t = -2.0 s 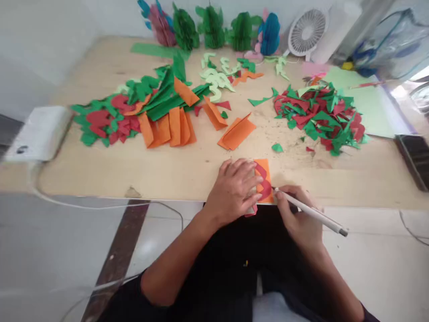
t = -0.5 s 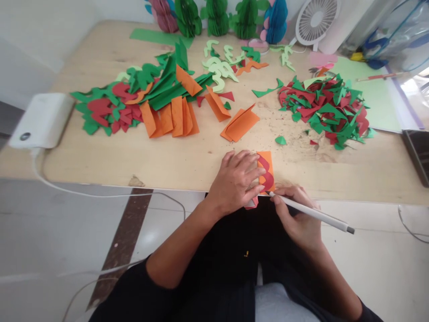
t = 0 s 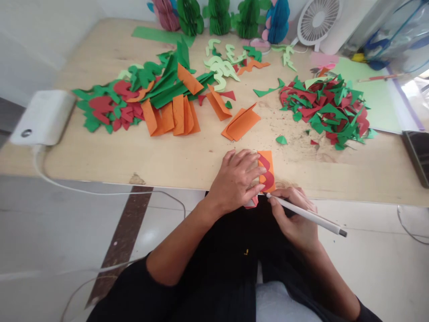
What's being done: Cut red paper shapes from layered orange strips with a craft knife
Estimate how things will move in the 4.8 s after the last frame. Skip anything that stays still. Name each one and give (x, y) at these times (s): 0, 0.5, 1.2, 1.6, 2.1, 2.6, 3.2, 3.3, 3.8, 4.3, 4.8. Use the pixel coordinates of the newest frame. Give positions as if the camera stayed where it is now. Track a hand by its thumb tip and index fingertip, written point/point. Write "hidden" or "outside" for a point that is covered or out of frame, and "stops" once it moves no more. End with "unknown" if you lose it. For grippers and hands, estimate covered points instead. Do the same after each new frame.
white pen-shaped tool with dark ends: (306, 215) (303, 214) (309, 212) (312, 209) (315, 207) (315, 206) (314, 204) (314, 203) (312, 200) (310, 211) (293, 217)
right hand: (273, 198)/(272, 201) (271, 197)/(269, 201) (276, 196)/(274, 199) (279, 193)/(277, 197) (282, 192)/(281, 194) (285, 190)/(282, 192) (285, 186)/(282, 190) (285, 186)/(283, 189) (284, 183)/(282, 187) (285, 188)/(280, 179) (278, 192)/(271, 182)

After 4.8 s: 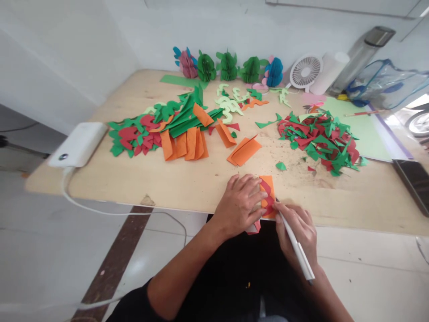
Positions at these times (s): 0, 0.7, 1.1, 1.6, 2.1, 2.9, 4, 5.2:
white pen-shaped tool with dark ends: (295, 243) (293, 243) (292, 244) (293, 243) (293, 243) (297, 241) (296, 194) (294, 196)
right hand: (279, 216)/(272, 206) (279, 218)/(273, 206) (279, 218)/(272, 206) (278, 218)/(273, 206) (279, 218)/(273, 207) (280, 218)/(272, 205) (268, 188)/(267, 187) (267, 188)/(267, 188)

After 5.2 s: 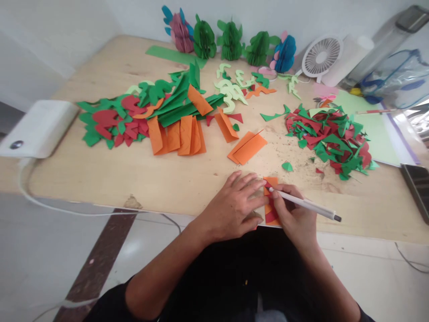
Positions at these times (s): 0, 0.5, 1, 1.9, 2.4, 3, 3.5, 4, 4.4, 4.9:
white pen-shaped tool with dark ends: (304, 204) (305, 204) (307, 205) (307, 210) (305, 208) (302, 208) (305, 212) (308, 218) (310, 219) (306, 226)
right hand: (273, 193)/(272, 192) (273, 193)/(271, 191) (274, 194)/(273, 193) (275, 196)/(274, 195) (273, 195)/(272, 194) (273, 194)/(272, 192) (275, 197)/(273, 195) (277, 201)/(276, 199) (277, 202)/(276, 199) (279, 205)/(275, 199)

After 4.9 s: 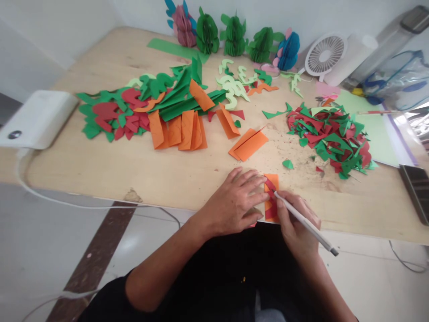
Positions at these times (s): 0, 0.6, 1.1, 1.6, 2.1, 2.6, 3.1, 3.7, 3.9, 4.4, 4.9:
white pen-shaped tool with dark ends: (306, 223) (302, 229) (311, 208) (309, 203) (309, 203) (309, 205) (314, 205) (313, 204) (312, 204) (314, 205) (319, 206)
right hand: (279, 202)/(275, 196) (279, 204)/(274, 198) (277, 197)/(274, 196) (277, 192)/(274, 195) (276, 193)/(273, 195) (277, 194)/(274, 196) (281, 194)/(278, 196) (279, 192)/(278, 193) (280, 192)/(276, 193) (281, 193)/(278, 195) (284, 190)/(279, 193)

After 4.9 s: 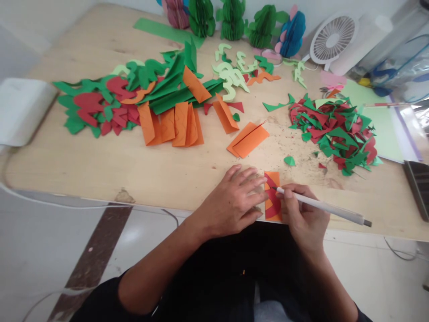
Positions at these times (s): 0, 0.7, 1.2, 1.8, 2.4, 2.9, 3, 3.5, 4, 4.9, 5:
white pen-shaped tool with dark ends: (323, 207) (304, 239) (299, 241) (298, 242) (297, 242) (303, 240) (315, 237) (312, 225) (311, 225) (315, 230) (316, 231)
left hand: (261, 212)/(267, 198) (261, 212)/(268, 198) (262, 213)/(268, 198) (261, 232)/(269, 217) (258, 231)/(267, 216) (257, 230)/(263, 219) stops
right hand: (286, 190)/(281, 192) (283, 209)/(275, 200) (281, 212)/(274, 201) (279, 212)/(275, 202) (279, 211)/(277, 203) (282, 211)/(277, 203) (286, 210)/(280, 202) (279, 206)/(276, 206) (279, 206)/(276, 205) (282, 208)/(279, 208) (283, 209)/(280, 209)

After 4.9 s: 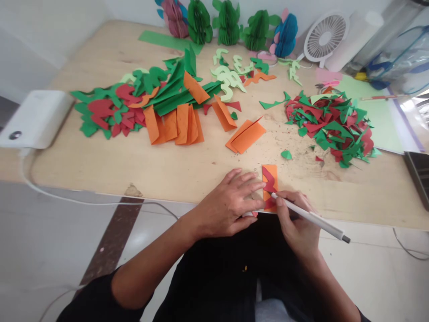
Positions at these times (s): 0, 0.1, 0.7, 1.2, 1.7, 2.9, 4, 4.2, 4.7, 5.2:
white pen-shaped tool with dark ends: (310, 217) (311, 218) (312, 220) (313, 223) (314, 225) (319, 230) (313, 224) (311, 223) stops
right hand: (279, 198)/(276, 198) (279, 199)/(277, 200) (281, 201)/(278, 201) (283, 203)/(279, 203) (283, 203)/(279, 204) (286, 206)/(282, 202) (280, 207)/(275, 208) stops

